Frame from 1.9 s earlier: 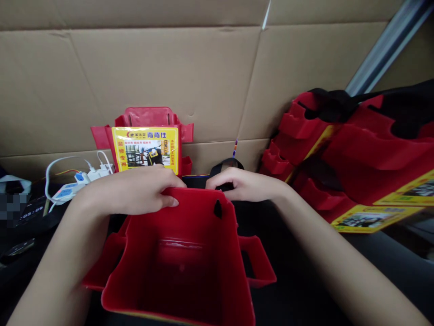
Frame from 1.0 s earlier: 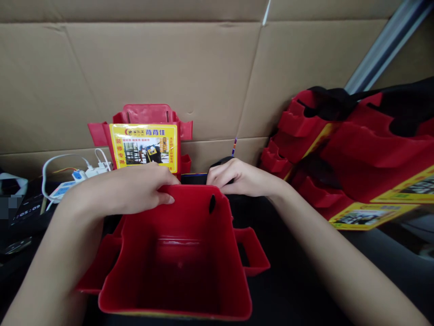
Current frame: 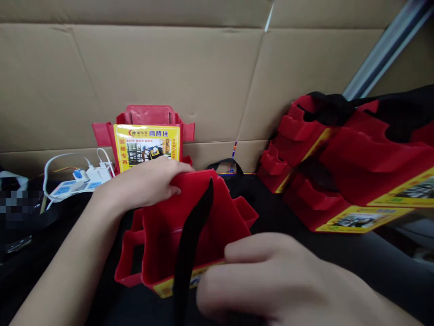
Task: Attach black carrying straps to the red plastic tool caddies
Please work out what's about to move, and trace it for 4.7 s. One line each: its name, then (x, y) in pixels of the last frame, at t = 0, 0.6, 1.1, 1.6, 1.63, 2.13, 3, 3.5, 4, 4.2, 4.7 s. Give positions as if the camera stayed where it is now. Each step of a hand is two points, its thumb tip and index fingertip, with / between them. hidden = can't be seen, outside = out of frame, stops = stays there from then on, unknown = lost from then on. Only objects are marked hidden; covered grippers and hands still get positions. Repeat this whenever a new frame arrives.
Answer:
red plastic tool caddy: (186, 234) (191, 239) (194, 223) (183, 240) (183, 240) (183, 240) (183, 240) (197, 239) (208, 257) (211, 253) (211, 252)
black strap with metal buckle: (191, 235) (150, 245) (164, 215) (181, 178) (184, 185) (192, 185) (178, 251) (145, 218) (166, 232) (169, 236) (174, 237)
left hand: (179, 187)/(194, 178) (192, 210)/(197, 215) unknown
right hand: outside (208, 227)/(192, 217) (217, 190)/(209, 197) (267, 188)/(214, 201) (239, 194)/(208, 190) (216, 198)/(208, 188) (255, 275)/(240, 275) (217, 183)/(208, 181) (226, 206)/(224, 217) (215, 187)/(205, 196) (200, 185)/(188, 184)

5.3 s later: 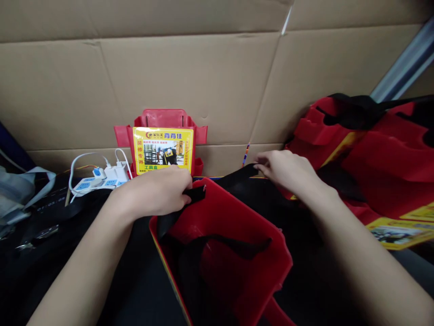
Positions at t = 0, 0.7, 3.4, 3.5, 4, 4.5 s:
red plastic tool caddy: (222, 255) (223, 255) (205, 264) stops
black strap with metal buckle: (210, 222) (214, 231) (213, 200) (225, 183) (201, 171) (202, 188)
left hand: (189, 195)/(181, 202) (191, 195)/(189, 199) (173, 220)/(183, 197) (187, 205)/(204, 182) (217, 152)/(220, 129) (207, 162)/(217, 156)
right hand: (256, 164)/(255, 166) (241, 177)/(235, 171) (244, 163)/(236, 160) (250, 156)/(239, 148) (211, 219)/(201, 228) (236, 204)/(221, 196)

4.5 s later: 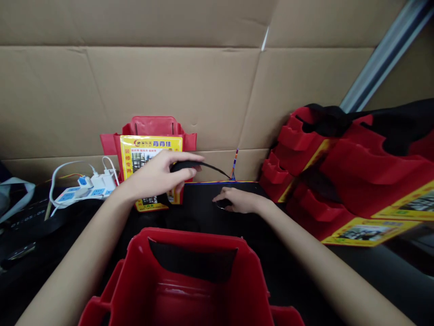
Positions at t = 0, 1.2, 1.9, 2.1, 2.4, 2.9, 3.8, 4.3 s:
black strap with metal buckle: (193, 195) (204, 205) (211, 180) (201, 182) (197, 185) (195, 189) (200, 184) (198, 181)
left hand: (196, 170)/(205, 164) (201, 191)/(209, 197) (209, 179)/(211, 172) (194, 169)/(194, 173) (197, 176)/(197, 174) (199, 176)/(193, 180) (195, 182)/(190, 186) (188, 177)/(184, 182)
right hand: (227, 209)/(213, 201) (213, 182)/(209, 180) (214, 158)/(222, 161) (211, 158)/(216, 155) (201, 170)/(211, 169) (198, 180)/(201, 180) (204, 177)/(211, 165) (208, 168)/(200, 167)

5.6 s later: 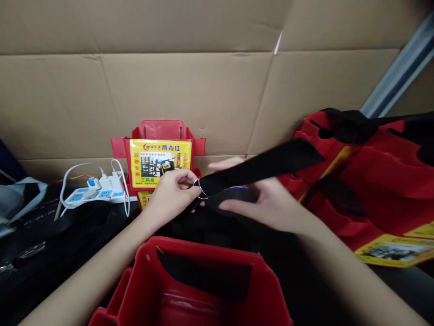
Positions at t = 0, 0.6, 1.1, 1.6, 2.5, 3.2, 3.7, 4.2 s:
black strap with metal buckle: (217, 183) (204, 192) (203, 194) (201, 189) (208, 186) (202, 188) (198, 179) (201, 193)
left hand: (197, 191)/(199, 188) (198, 199)/(206, 196) (194, 184)/(203, 183) (193, 188)/(201, 186) (191, 186)/(192, 192) (198, 194)/(200, 186) (179, 168)/(178, 177) (197, 197)/(199, 183)
right hand: (221, 199)/(211, 168) (221, 195)/(203, 191) (225, 201)/(196, 177) (201, 181)/(206, 188) (198, 182)/(195, 179) (199, 185)/(197, 180) (199, 186)/(196, 173) (199, 206)/(187, 186)

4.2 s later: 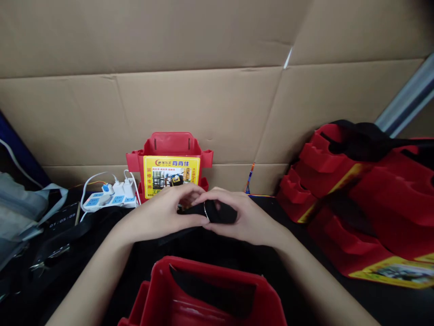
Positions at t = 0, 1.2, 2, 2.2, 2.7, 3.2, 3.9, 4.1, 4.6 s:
black strap with metal buckle: (209, 212) (205, 221) (206, 219) (208, 219) (218, 191) (203, 295) (192, 282) (202, 283) (207, 291)
left hand: (206, 217)/(207, 202) (199, 221)/(193, 225) (203, 222)/(198, 223) (207, 221)/(200, 218) (196, 196)/(190, 197) outside (171, 220)/(177, 227) (201, 223)/(195, 227) outside
right hand: (207, 223)/(196, 204) (211, 224)/(207, 223) (214, 217)/(210, 221) (210, 216)/(206, 215) (250, 198)/(249, 200) outside/(202, 311) (301, 294)/(270, 248) (301, 239)/(275, 227) (240, 235)/(214, 233)

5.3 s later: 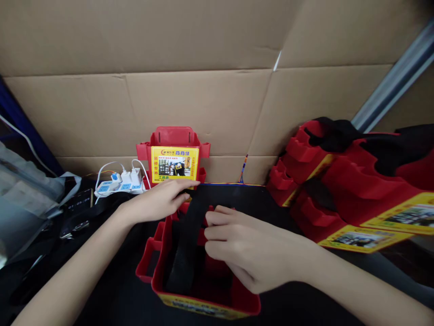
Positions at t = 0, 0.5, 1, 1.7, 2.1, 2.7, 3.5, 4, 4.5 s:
red plastic tool caddy: (203, 264) (207, 259) (207, 255) (240, 224) (250, 181) (248, 173) stops
black strap with metal buckle: (190, 231) (197, 224) (204, 240) (254, 197) (251, 164) (246, 157) stops
red plastic tool caddy: (174, 158) (174, 158) (174, 158) (174, 158) (174, 158) (174, 158) (175, 157) (215, 208) (208, 235)
left hand: (186, 194)/(202, 182) (193, 180)/(195, 187) (180, 227)/(192, 237) (174, 238)/(185, 234) (185, 242)/(196, 234) (186, 246)/(197, 230) (172, 168)/(172, 148) (197, 230)/(193, 227) (158, 212)/(162, 208)
right hand: (225, 259)/(228, 264) (220, 231)/(212, 232) (229, 241)/(215, 229) (266, 245)/(248, 245) (255, 195)/(251, 186) (220, 234)/(208, 220) (212, 242)/(199, 235) (253, 204)/(239, 187) (236, 213)/(225, 198)

